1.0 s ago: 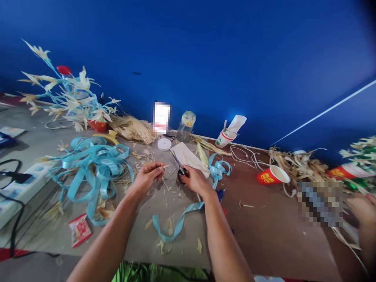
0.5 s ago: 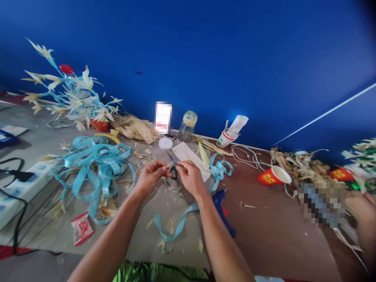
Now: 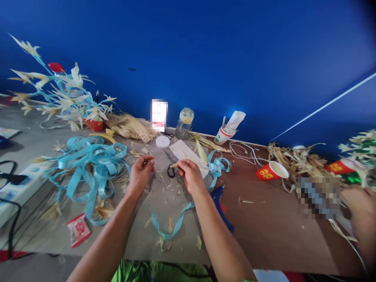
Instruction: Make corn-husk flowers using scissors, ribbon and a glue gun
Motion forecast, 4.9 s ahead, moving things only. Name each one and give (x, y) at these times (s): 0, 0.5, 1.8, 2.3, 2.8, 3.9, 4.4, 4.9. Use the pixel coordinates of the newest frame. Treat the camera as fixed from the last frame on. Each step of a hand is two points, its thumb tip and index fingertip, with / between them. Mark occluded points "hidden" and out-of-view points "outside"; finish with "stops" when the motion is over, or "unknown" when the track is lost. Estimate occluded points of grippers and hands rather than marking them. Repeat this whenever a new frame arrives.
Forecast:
blue glue gun: (219, 201) (219, 201) (219, 201) (219, 201) (219, 201) (217, 205) (186, 189) (179, 182)
small corn-husk petal piece: (175, 165) (175, 166) (174, 167) (174, 169) (175, 168) (165, 155) stops
left hand: (155, 160)/(154, 160) (152, 169)/(155, 166) (171, 174)/(173, 169) (171, 177)/(173, 174) (171, 176)/(172, 173) (165, 168)/(165, 162) stops
right hand: (179, 161)/(179, 165) (179, 161)/(179, 166) (179, 162)/(179, 167) (178, 164)/(177, 169) (179, 161)/(178, 168) (218, 212)/(219, 204) (184, 195)/(181, 183) (177, 189)/(175, 184)

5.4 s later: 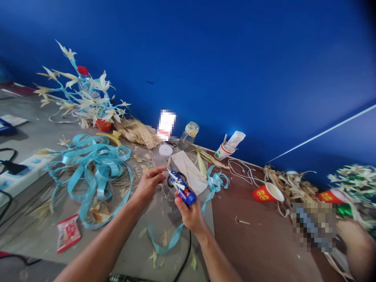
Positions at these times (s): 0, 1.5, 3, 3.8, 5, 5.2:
blue glue gun: (183, 189) (181, 190) (198, 183) (193, 184) (198, 178) (198, 178)
left hand: (167, 174)/(168, 169) (168, 174)/(169, 170) (163, 169)/(158, 162) (170, 176)/(156, 151) (159, 170)/(158, 153) (160, 170)/(159, 156)
right hand: (177, 199)/(176, 194) (176, 201)/(176, 197) (191, 192)/(191, 189) (190, 193)/(196, 188) (182, 163)/(184, 169) (172, 173)/(169, 175)

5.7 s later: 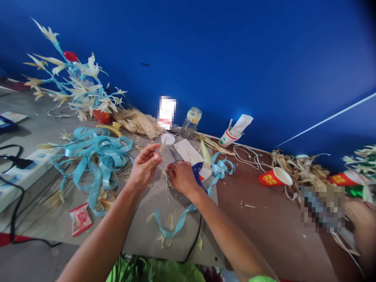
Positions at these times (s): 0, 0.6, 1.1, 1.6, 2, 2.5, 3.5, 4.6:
small corn-husk petal piece: (163, 146) (167, 148) (169, 149) (171, 151) (172, 153) (172, 152) stops
left hand: (159, 157)/(159, 145) (163, 158)/(162, 148) (166, 159)/(165, 154) (168, 161)/(168, 157) (169, 162)/(169, 158) (170, 162)/(170, 159) (171, 162)/(171, 159) (171, 163)/(172, 161)
right hand: (169, 170)/(167, 168) (167, 170)/(166, 171) (183, 160)/(182, 157) (176, 154)/(174, 155) (175, 153)/(172, 155) (175, 153)/(172, 154) (173, 159)/(173, 159) (174, 160)/(174, 160)

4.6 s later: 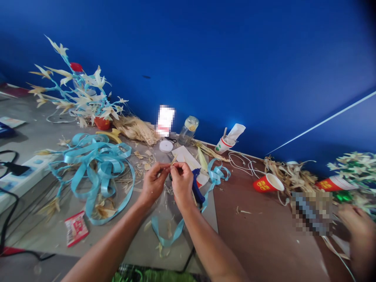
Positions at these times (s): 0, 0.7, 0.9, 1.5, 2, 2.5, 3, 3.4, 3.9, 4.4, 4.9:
small corn-husk petal piece: (173, 161) (170, 161) (170, 160) (171, 158) (171, 159) (171, 159) (171, 159) (170, 158) (175, 164) (176, 168) (179, 167)
left hand: (169, 170)/(171, 168) (163, 169)/(167, 167) (163, 169)/(168, 167) (168, 168)/(164, 168) (168, 169)/(164, 167) (170, 170)/(167, 166) (172, 170)/(170, 166) (171, 170)/(171, 165) (174, 172)/(174, 170) (174, 174)/(176, 173) (176, 175)/(177, 174)
right hand: (173, 167)/(172, 166) (167, 171)/(165, 165) (168, 170)/(167, 165) (168, 166)/(170, 165) (167, 164)/(170, 166) (170, 165)/(170, 168) (169, 166)/(170, 168) (181, 164)/(178, 164) (178, 161)/(178, 164) (177, 162)/(178, 167) (185, 157)/(187, 161)

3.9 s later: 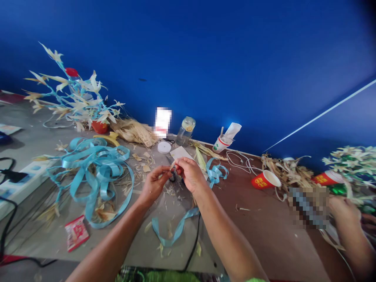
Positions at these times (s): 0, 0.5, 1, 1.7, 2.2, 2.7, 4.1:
right hand: (176, 162)/(176, 164) (175, 163)/(177, 168) (183, 157)/(185, 162) (175, 172)/(175, 170) (172, 173)/(172, 172) (174, 172)/(173, 174) (178, 172)/(176, 175)

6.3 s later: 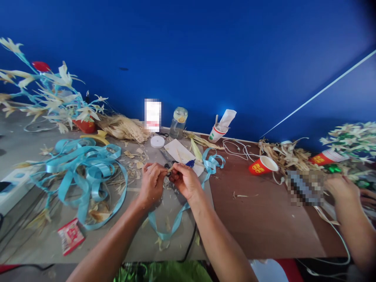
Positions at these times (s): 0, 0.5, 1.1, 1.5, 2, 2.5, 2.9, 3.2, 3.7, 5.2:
small corn-husk petal piece: (170, 169) (169, 168) (173, 169) (172, 169) (169, 164) (171, 165) (174, 167) (172, 165) (175, 161) (171, 162)
right hand: (174, 165)/(177, 170) (173, 164)/(177, 170) (175, 164)/(178, 171) (175, 164)/(178, 170) (185, 157)/(184, 171) (173, 164)/(174, 172) (177, 163)/(178, 168) (175, 166)/(175, 165) (172, 166)/(174, 169) (169, 169)/(170, 170)

